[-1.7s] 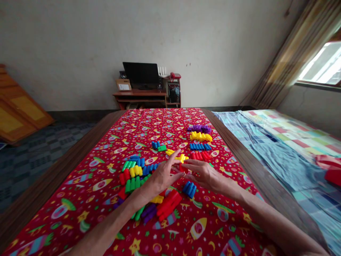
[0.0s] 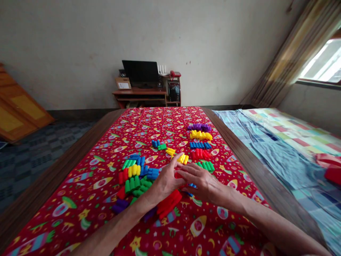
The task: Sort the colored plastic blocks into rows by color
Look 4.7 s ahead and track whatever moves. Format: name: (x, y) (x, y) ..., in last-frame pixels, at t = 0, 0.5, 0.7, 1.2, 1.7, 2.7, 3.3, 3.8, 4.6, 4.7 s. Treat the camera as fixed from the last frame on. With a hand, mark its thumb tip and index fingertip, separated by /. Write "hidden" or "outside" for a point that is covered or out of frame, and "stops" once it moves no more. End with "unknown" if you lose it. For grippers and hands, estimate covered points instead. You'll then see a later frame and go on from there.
red plastic block: (178, 174) (207, 151) (205, 152) (205, 153) (205, 155) (205, 155) (205, 155) hidden hidden hidden
red plastic block: (161, 186) (161, 186) (161, 186) (161, 186) (161, 186) (204, 144) (215, 154) (218, 157) hidden hidden
red plastic block: (123, 176) (123, 176) (123, 176) (123, 176) (123, 176) (124, 176) (139, 173) (165, 178) (217, 150) (216, 150)
left hand: (190, 179)/(184, 154) (180, 166)/(186, 160) (181, 166)/(187, 164) (168, 160)/(175, 159) (139, 165)/(141, 160) (132, 173)/(131, 162) (134, 163)/(137, 158) (158, 174)/(155, 164) (165, 210)/(178, 193) (165, 207)/(178, 190)
right hand: (180, 191)/(173, 177) (211, 154)/(204, 146) (209, 155)/(203, 148) (207, 156)/(201, 148) (208, 155)/(201, 151) (206, 143)/(202, 139) (217, 152)/(219, 157) (181, 173)/(176, 165) (220, 152)/(211, 145) (218, 154)/(209, 147)

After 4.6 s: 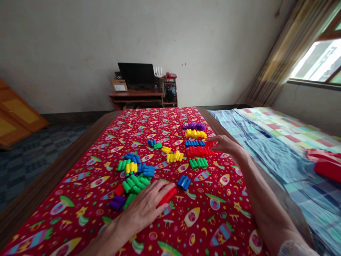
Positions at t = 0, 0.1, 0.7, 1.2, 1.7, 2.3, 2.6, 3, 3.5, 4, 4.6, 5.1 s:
red plastic block: (171, 192) (171, 192) (166, 174) (170, 174) (166, 168) (165, 166) (198, 143) (204, 147) (203, 148) (203, 148) (203, 148) hidden
red plastic block: (163, 201) (162, 201) (159, 188) (157, 177) (162, 183) (158, 180) (155, 174) (155, 172) (163, 172) (163, 174) (163, 168) (185, 150)
left hand: (161, 204)/(173, 188) (161, 202)/(173, 185) (164, 181)/(163, 166) (160, 173)/(161, 167) (169, 173)/(171, 174) (165, 169)/(166, 169) (158, 168)/(160, 162) (159, 171)/(158, 161) (168, 176)/(164, 162) (168, 176)/(166, 161) (162, 168)/(162, 176) (158, 165)/(160, 165)
right hand: (213, 149)/(205, 142) (212, 151)/(203, 144) (201, 146)/(194, 140) (171, 179)/(169, 174) (165, 175)/(161, 167) (165, 173)/(158, 158) (202, 147)/(191, 140) (206, 150)/(196, 144) (167, 178)/(165, 167) (167, 182)/(164, 178) (167, 174)/(161, 161) (185, 155)/(181, 150)

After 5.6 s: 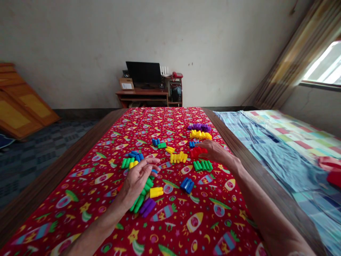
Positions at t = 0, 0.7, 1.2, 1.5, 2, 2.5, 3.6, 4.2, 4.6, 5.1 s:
blue plastic block: (187, 185) (187, 185) (185, 185) (184, 186) (186, 186) (186, 179) (182, 176) (192, 142) stops
blue plastic block: (155, 171) (155, 172) (157, 174) (159, 173) (166, 181) (173, 182) (170, 181) (170, 181) (170, 180) (169, 167)
left hand: (155, 164)/(158, 163) (147, 170)/(153, 165) (157, 178)/(160, 170) (156, 177)/(164, 171) (165, 186)/(174, 173) (168, 181)/(184, 173) (169, 175)/(174, 170) (170, 187)/(175, 175) (168, 185)/(174, 174) (168, 171)/(166, 159)

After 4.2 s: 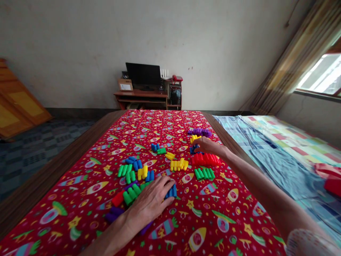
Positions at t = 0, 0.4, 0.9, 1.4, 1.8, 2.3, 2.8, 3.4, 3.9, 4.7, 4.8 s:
blue plastic block: (171, 191) (171, 191) (171, 177) (207, 147) (204, 149) stops
blue plastic block: (155, 148) (155, 148) (155, 148) (155, 148) (155, 148) (155, 148) (151, 148) (164, 174) (216, 148) (216, 152) (215, 153)
yellow plastic block: (142, 173) (142, 173) (142, 173) (142, 173) (142, 173) (142, 173) (142, 173) hidden hidden (148, 164) (151, 162)
left hand: (170, 197)/(176, 184) (168, 195)/(175, 183) (170, 181)/(167, 167) (161, 175)/(168, 172) (161, 176)/(168, 174) (140, 163)/(143, 159) (137, 159)/(139, 154) (164, 172)/(162, 175) (150, 167)/(154, 164) (151, 163)/(148, 153) (151, 162)/(148, 153)
right hand: (195, 151)/(193, 148) (193, 145)/(193, 148) (176, 179)/(163, 180) (212, 149)/(202, 143) (208, 151)/(200, 146) (188, 146)/(184, 147) (149, 154)/(148, 151) (160, 184)/(158, 176) (216, 151)/(213, 149) (198, 152)/(192, 149) (184, 162)/(176, 156)

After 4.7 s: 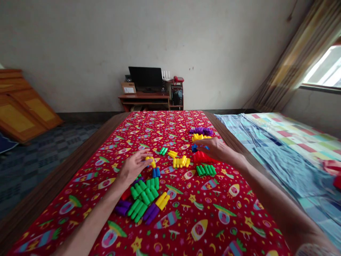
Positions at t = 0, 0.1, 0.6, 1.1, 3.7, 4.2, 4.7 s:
yellow plastic block: (151, 161) (154, 159) (168, 170) (171, 179) (164, 172) stops
cluster of yellow plastic blocks: (181, 162) (181, 162) (181, 162) (181, 162) (180, 144) (207, 133) (201, 136)
left hand: (154, 160)/(151, 151) (154, 158)/(152, 151) (166, 166)/(170, 161) (173, 177)/(176, 165) (167, 174)/(167, 160) (168, 170)/(169, 167) (168, 172)/(170, 168)
right hand: (199, 148)/(193, 146) (185, 158)/(178, 152) (165, 179)/(170, 172) (172, 191)/(164, 167) (184, 145)/(182, 143) (207, 131)/(208, 130) (201, 129)/(199, 130)

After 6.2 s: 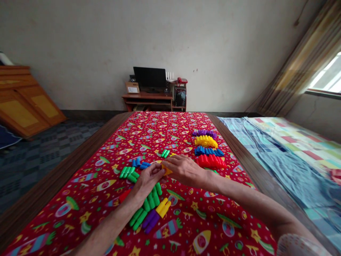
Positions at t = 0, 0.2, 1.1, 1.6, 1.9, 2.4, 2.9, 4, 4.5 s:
yellow plastic block: (167, 169) (177, 151) (194, 142) stops
yellow plastic block: (173, 155) (173, 155) (174, 157) (179, 150) (182, 147) (186, 142) (184, 137) (184, 140) (189, 134)
left hand: (168, 169)/(167, 168) (166, 167)/(165, 165) (164, 171)/(167, 171) (164, 171)/(167, 171) (162, 169)/(166, 169) (152, 162)/(155, 162) (155, 165)/(159, 165) (141, 161)/(147, 160) (142, 162)/(149, 162)
right hand: (166, 177)/(163, 169) (178, 156)/(175, 153) (175, 161)/(172, 159) (190, 139)/(191, 139) (183, 141)/(186, 143) (167, 151)/(167, 149) (185, 140)/(180, 138) (183, 142)/(183, 138) (190, 137)/(185, 136)

